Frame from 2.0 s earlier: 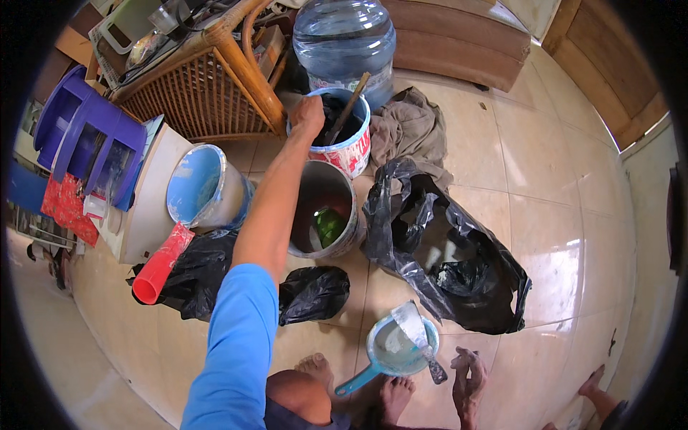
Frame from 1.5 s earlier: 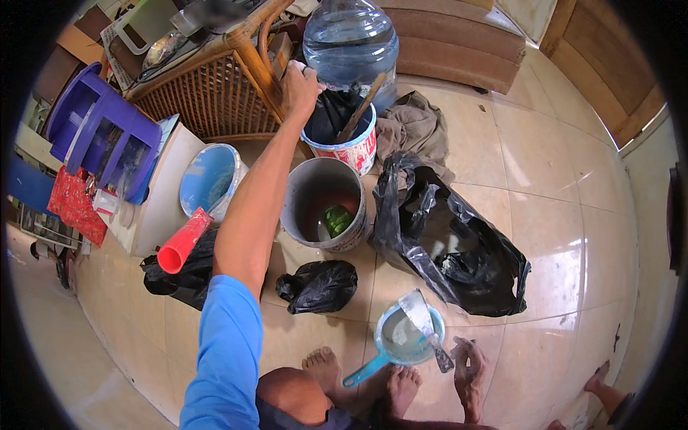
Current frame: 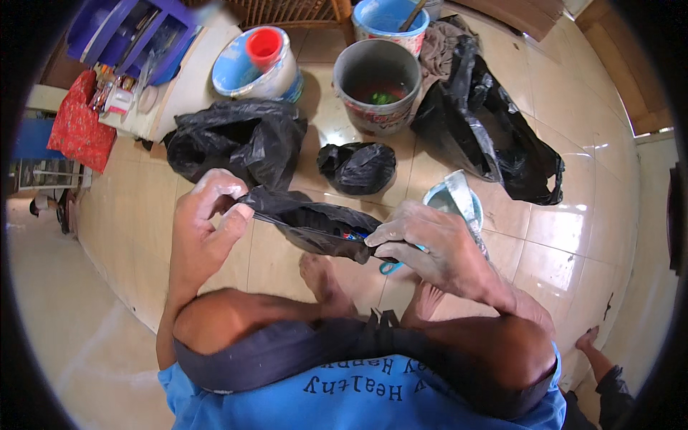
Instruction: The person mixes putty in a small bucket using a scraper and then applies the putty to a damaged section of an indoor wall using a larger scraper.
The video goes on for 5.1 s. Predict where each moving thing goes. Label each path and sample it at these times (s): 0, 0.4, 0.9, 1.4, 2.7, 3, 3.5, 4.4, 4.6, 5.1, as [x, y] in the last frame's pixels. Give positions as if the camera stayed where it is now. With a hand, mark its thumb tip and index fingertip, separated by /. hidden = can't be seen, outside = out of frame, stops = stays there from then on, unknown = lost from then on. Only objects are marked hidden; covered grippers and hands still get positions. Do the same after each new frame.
small black plastic bag: [314, 224] [318, 226] [315, 223] [316, 223] [331, 223] [337, 225] [328, 232] [348, 240] [350, 238] [410, 258]
white and blue powder packet: [355, 235] [338, 237] [330, 222] [322, 224] [333, 212] [334, 214] [332, 212] [346, 202] [350, 203] [421, 231]
left hand: [247, 207]/[242, 197] [281, 228]/[279, 222] [286, 229]/[294, 219] [287, 220]/[293, 201] [299, 226]/[298, 205] [314, 232]/[313, 216] [317, 249]/[315, 212] [345, 240]/[342, 218] [347, 238]/[338, 214] [393, 269]/[397, 231]
right hand: [390, 251]/[382, 241] [360, 239]/[358, 235] [352, 218]/[341, 207] [339, 216]/[338, 214] [358, 213]/[356, 207] [361, 214]/[359, 205] [356, 212]/[353, 208] [364, 231]/[361, 206] [361, 236]/[359, 209] [394, 259]/[405, 227]

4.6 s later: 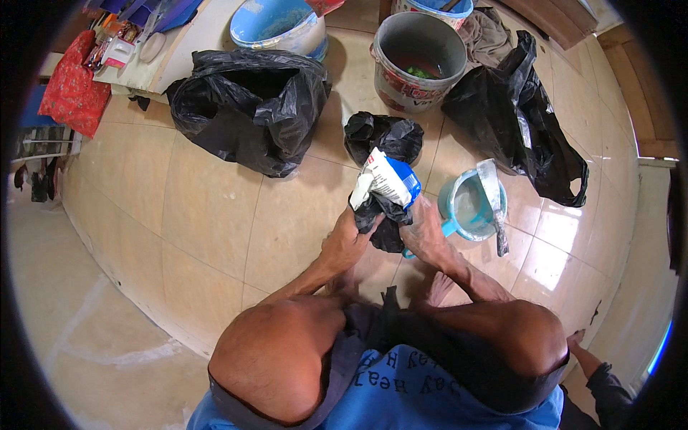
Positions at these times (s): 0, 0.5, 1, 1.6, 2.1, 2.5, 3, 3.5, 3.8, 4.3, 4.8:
small black plastic bag: [383, 218] [447, 250] [465, 294] [492, 289] [503, 280] [505, 276] [504, 275] [489, 278] [483, 277] [490, 270] [492, 272]
white and blue powder packet: [386, 181] [465, 219] [496, 248] [495, 236] [497, 226] [498, 220] [497, 219] [508, 230] [497, 229] [491, 218] [494, 218]
left hand: [380, 218]/[370, 191] [428, 255]/[440, 216] [467, 275]/[474, 259] [479, 277]/[486, 273] [496, 267]/[501, 264] [495, 266]/[500, 260] [494, 262]/[500, 255] [484, 257]/[480, 241] [483, 261]/[476, 253] [485, 247]/[483, 248] [484, 250]/[481, 250]
right hand: [395, 217]/[395, 187] [442, 246]/[448, 213] [482, 263]/[488, 239] [488, 245]/[499, 241] [489, 233]/[498, 232] [492, 223]/[502, 230] [491, 222]/[501, 224] [512, 232]/[509, 235] [501, 228]/[502, 229] [494, 216]/[500, 215] [495, 216]/[503, 215]

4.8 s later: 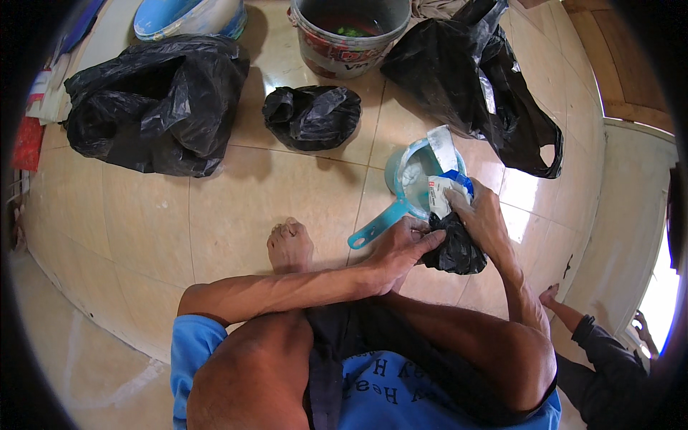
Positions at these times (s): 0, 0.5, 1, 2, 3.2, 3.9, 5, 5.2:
small black plastic bag: [453, 245] [440, 243] [403, 175] hidden outside stops
white and blue powder packet: [449, 192] [461, 203] [468, 199] hidden hidden hidden hidden hidden
metal putty scraper: [443, 152] [443, 152] [443, 152] [443, 152] [443, 152] [446, 166] [468, 100] [462, 99]
left hand: [442, 232]/[438, 229] [431, 249]/[418, 230] [408, 214]/[401, 194] unknown
right hand: [451, 190]/[460, 187] [478, 209]/[478, 197] [486, 226]/[496, 211] [503, 154]/[527, 53] unknown

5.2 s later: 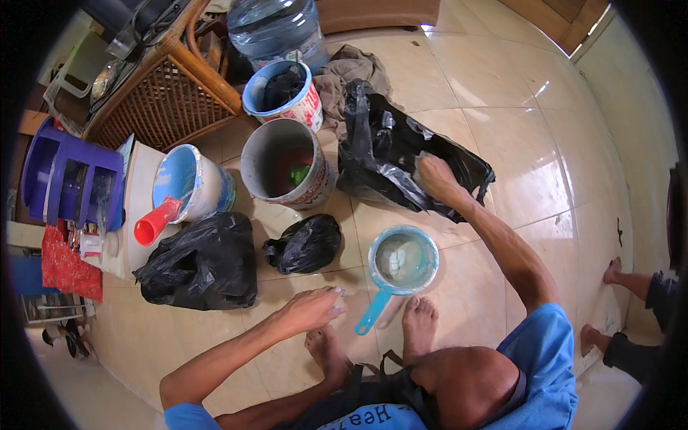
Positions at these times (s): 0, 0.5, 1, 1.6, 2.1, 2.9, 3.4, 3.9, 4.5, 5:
metal putty scraper: [418, 169] [420, 163] [416, 160] [442, 170] [448, 255] [434, 256] [420, 266] [417, 266] [425, 255] [425, 263]
left hand: [343, 311]/[340, 295] [338, 317]/[336, 300] [338, 314]/[336, 292] [316, 330]/[317, 309] [328, 335]/[327, 320] [361, 326]/[358, 306] [383, 308]/[383, 304] stops
right hand: [418, 171]/[421, 170] [416, 172]/[414, 165] [446, 186]/[441, 166] [483, 216]/[477, 189] [485, 289]/[476, 267] [461, 269]/[466, 253] [412, 275]/[419, 260] [410, 278]/[411, 265] [420, 263]/[424, 250] [416, 275]/[414, 264]

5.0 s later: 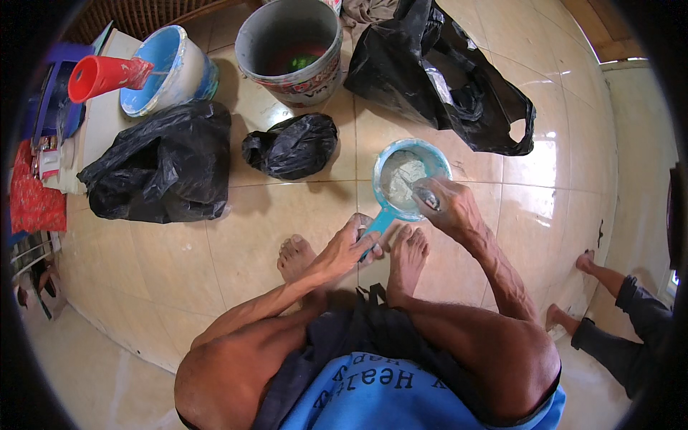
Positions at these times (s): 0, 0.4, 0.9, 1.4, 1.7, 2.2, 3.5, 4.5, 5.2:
metal putty scraper: [420, 191] [422, 193] [425, 192] [424, 191] [412, 195] [412, 186] [428, 172] [420, 197] [426, 176]
right hand: [420, 201]/[420, 188] [433, 208]/[426, 189] [440, 206]/[426, 188] [440, 204]/[424, 187] [430, 206]/[413, 191] [429, 204]/[412, 185] [428, 180]/[431, 164] [434, 209]/[422, 191] [435, 190]/[430, 174]

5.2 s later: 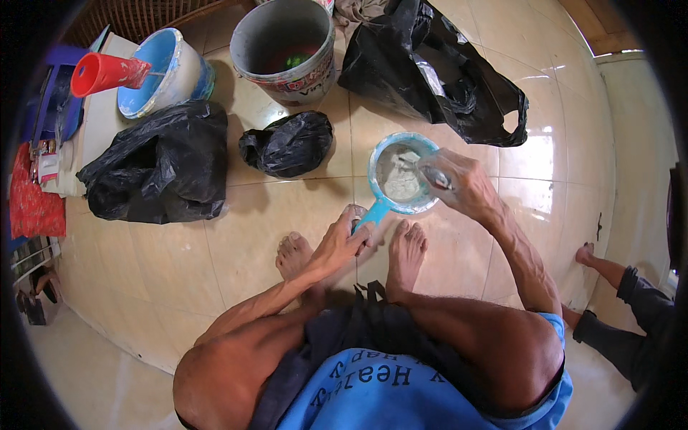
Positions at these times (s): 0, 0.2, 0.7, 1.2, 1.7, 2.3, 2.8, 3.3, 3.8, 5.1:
metal putty scraper: [423, 171] [431, 171] [417, 182] [414, 186] [421, 166] [426, 174] [421, 173] [414, 168] [425, 166] [414, 168]
right hand: [431, 184]/[426, 169] [427, 177]/[430, 163] [421, 193]/[419, 176] [418, 198]/[414, 182] [425, 177]/[426, 159] [424, 181]/[423, 164] [423, 181]/[421, 163] [415, 178]/[415, 163] [417, 180]/[419, 167] [424, 181]/[412, 158]

